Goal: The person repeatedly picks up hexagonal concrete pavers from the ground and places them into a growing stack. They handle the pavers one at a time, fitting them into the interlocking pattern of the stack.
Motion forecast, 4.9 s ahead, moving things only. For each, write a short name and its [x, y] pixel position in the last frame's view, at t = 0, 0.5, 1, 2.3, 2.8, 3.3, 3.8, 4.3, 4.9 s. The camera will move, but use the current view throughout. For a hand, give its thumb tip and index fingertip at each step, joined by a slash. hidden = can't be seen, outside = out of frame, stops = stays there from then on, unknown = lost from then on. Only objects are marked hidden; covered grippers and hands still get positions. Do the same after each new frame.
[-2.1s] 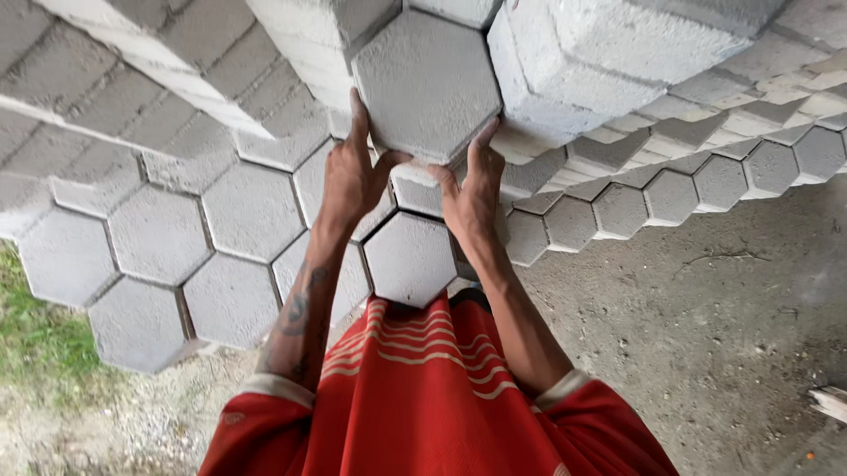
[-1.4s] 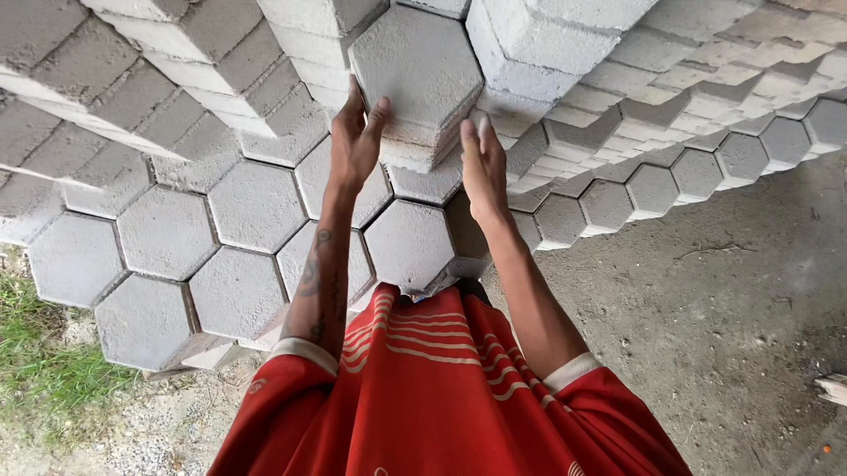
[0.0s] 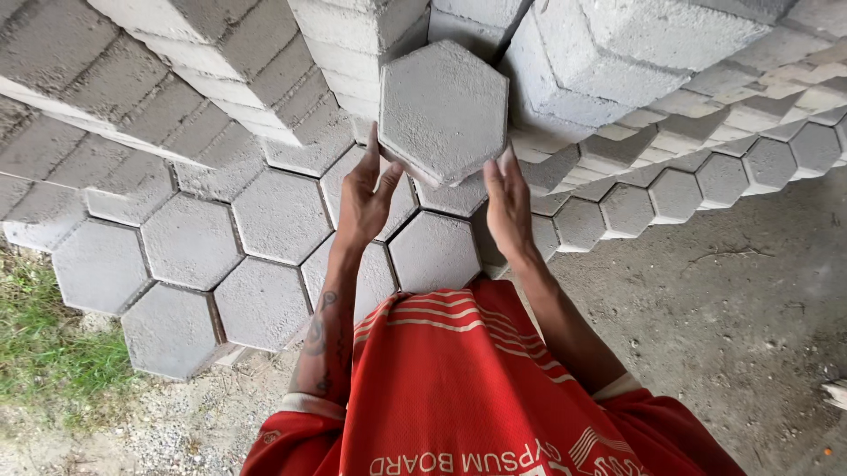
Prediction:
gray hexagonal concrete paver: [443, 111] [443, 124] [465, 114] [485, 132] stops
gray hexagonal concrete paver: [489, 232] [489, 232] [489, 232] [489, 232] [489, 232] [489, 232] [490, 231] [502, 246] [507, 254]
left hand: [400, 162]/[376, 125] [414, 174]/[377, 127] [457, 182]/[400, 127] [445, 191]/[405, 167] [540, 273]/[532, 263] [493, 299]/[490, 297] [491, 286]/[489, 286] [494, 265]/[480, 265] [488, 273]/[478, 264]
right hand: [492, 162]/[509, 141] [471, 217]/[502, 183] [470, 198]/[509, 160] [537, 212]/[534, 187] [590, 273]/[581, 266] [514, 247]/[499, 235] [521, 231]/[525, 223] [540, 242]/[551, 224] [528, 247]/[536, 229]

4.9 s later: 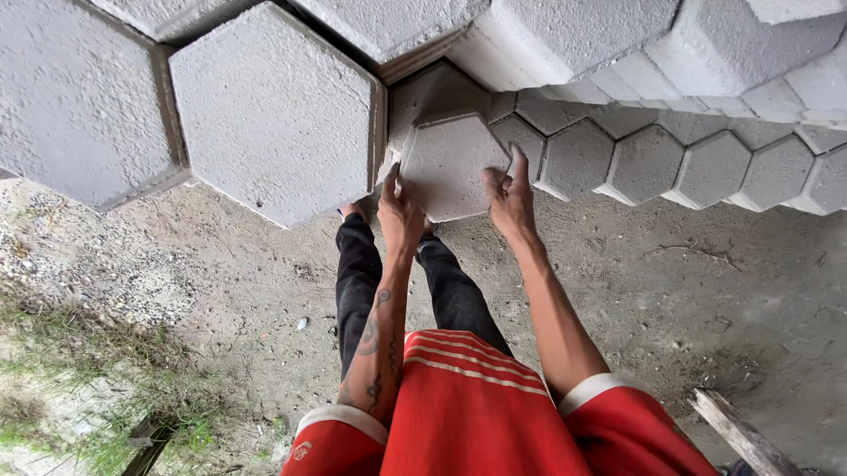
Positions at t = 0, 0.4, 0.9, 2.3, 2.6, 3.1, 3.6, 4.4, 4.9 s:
gray hexagonal concrete paver: [453, 165] [454, 197] [401, 342] hidden hidden hidden hidden hidden hidden
gray hexagonal concrete paver: [437, 93] [437, 93] [437, 93] [437, 93] [437, 93] [437, 93] [437, 93] [438, 116] [443, 152]
left hand: [403, 186]/[395, 164] [422, 205]/[400, 184] [260, 377]/[245, 290] unknown
right hand: [485, 168]/[513, 143] [489, 197]/[509, 177] [519, 419]/[582, 320] unknown

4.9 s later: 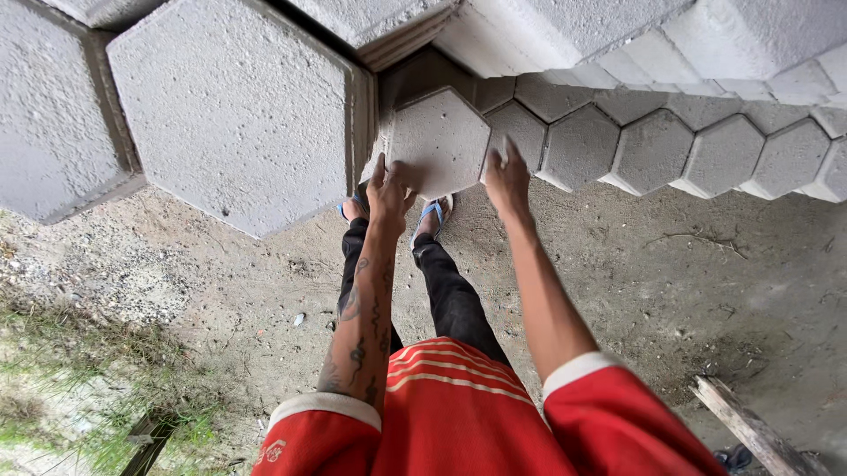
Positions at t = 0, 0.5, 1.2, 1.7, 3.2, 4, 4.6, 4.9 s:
gray hexagonal concrete paver: [439, 141] [434, 158] [397, 412] hidden hidden hidden hidden hidden
left hand: [395, 163]/[382, 154] [394, 171]/[382, 153] outside/[92, 388] unknown
right hand: [494, 146]/[506, 133] [472, 137]/[479, 133] unknown

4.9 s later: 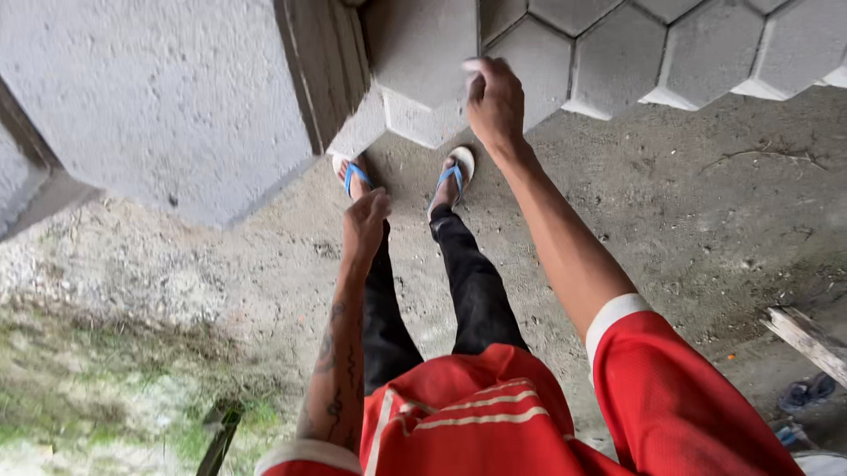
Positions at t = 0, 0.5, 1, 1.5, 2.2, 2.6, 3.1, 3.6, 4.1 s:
gray hexagonal concrete paver: [421, 46] [427, 92] [424, 114] [433, 125] [491, 414] hidden hidden hidden hidden
left hand: [383, 197]/[384, 189] [382, 143]/[376, 154] [399, 129]/[377, 111] [406, 158]/[390, 148] [373, 459]/[316, 353] unknown
right hand: [481, 73]/[467, 64] [454, 140]/[451, 140] [465, 111]/[477, 85] [469, 108]/[464, 81] [632, 471]/[657, 340] unknown

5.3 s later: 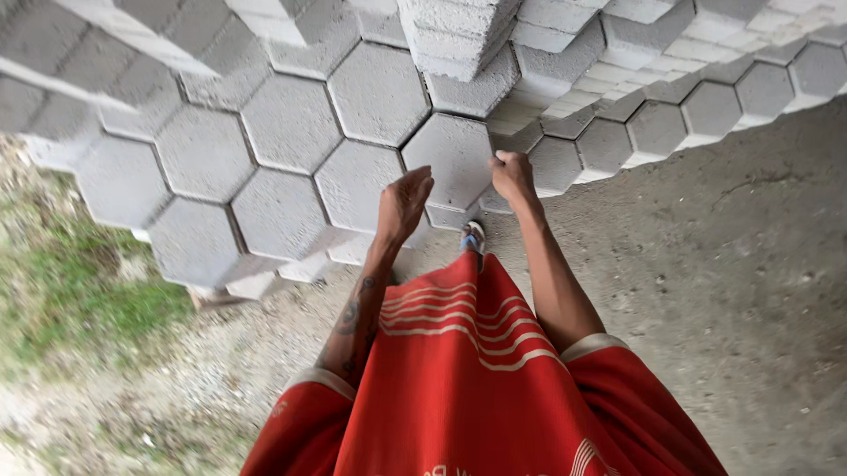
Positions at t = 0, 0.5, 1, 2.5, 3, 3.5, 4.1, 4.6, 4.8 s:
gray hexagonal concrete paver: [449, 159] [464, 179] [465, 186] [349, 54] [353, 27] stops
gray hexagonal concrete paver: hidden hidden [429, 149] [429, 149] [429, 149] [429, 149] [445, 163] [463, 183] [463, 186]
left hand: [431, 180]/[430, 167] [447, 162]/[442, 141] [450, 161]/[443, 146] [306, 42]/[299, 34] [302, 42]/[309, 49] [314, 55]/[312, 60] [400, 147]/[401, 141] [461, 158]/[463, 152] [456, 156]/[448, 149]
right hand: [491, 159]/[494, 155] [496, 204]/[500, 202] [499, 204]/[502, 203] [378, 58]/[403, 60] [397, 66]/[406, 59] [381, 64]/[398, 55] [487, 142]/[496, 138] [488, 202]/[488, 200] [479, 214]/[491, 206]

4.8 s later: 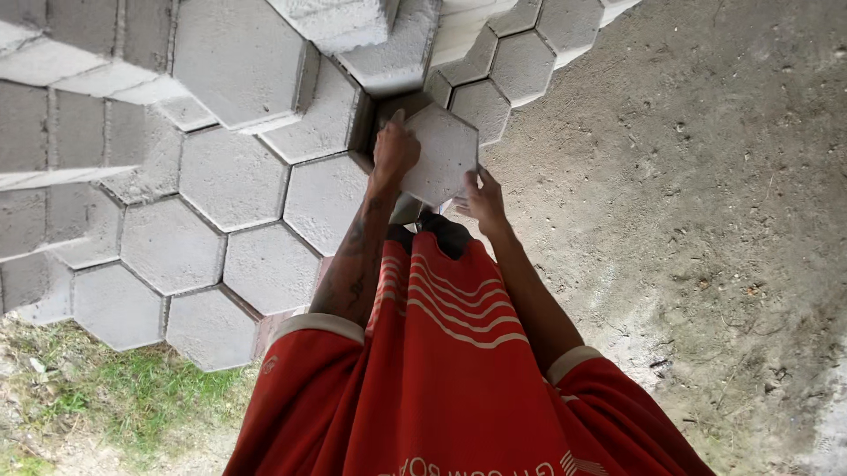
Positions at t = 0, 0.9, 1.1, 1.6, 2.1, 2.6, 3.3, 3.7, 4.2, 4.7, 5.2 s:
gray hexagonal concrete paver: [435, 155] [448, 143] [368, 141] [209, 87] [200, 56] [185, 38] [211, 108] hidden hidden hidden hidden
gray hexagonal concrete paver: [397, 106] [397, 106] [397, 106] [397, 106] [397, 106] [397, 106] [397, 106] [397, 106] [392, 142] [418, 162] [428, 166]
left hand: [412, 131]/[401, 125] [419, 118]/[400, 118] [313, 130]/[310, 128] [122, 97]/[140, 99] [221, 128]/[113, 86] [215, 117]/[99, 80] [338, 211]/[329, 188] [417, 236]/[412, 223] [432, 212]/[433, 209] [419, 188]/[414, 194] [432, 194]/[404, 202]
right hand: [464, 181]/[473, 164] [487, 156]/[502, 152] [413, 137]/[436, 123] [242, 67]/[282, 52] [265, 130]/[279, 89] [266, 116]/[282, 91] [406, 187]/[405, 170] [453, 177]/[454, 167] [414, 120]/[425, 123] [450, 145]/[464, 125] [451, 131]/[445, 120]

